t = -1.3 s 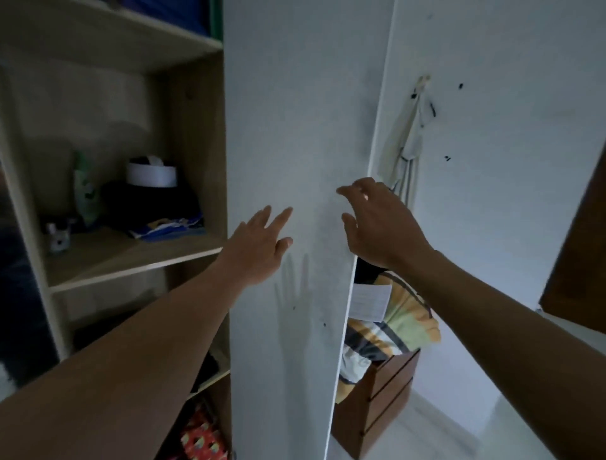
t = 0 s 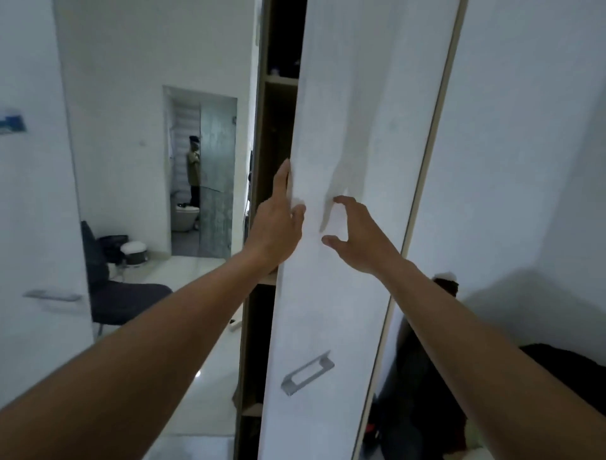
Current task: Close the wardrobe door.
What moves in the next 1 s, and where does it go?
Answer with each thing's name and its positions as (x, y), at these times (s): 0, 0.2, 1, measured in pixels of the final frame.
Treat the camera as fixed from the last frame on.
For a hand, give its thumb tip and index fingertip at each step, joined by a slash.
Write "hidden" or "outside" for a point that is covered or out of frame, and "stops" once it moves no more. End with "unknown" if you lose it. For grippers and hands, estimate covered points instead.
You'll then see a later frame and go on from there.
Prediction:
white wardrobe door: (347, 232) (333, 212) (325, 203)
left hand: (300, 202)/(285, 159) (272, 199)/(280, 157) (281, 219)/(274, 185)
right hand: (325, 236)/(337, 199) (316, 224)/(328, 183) (323, 214)/(325, 180)

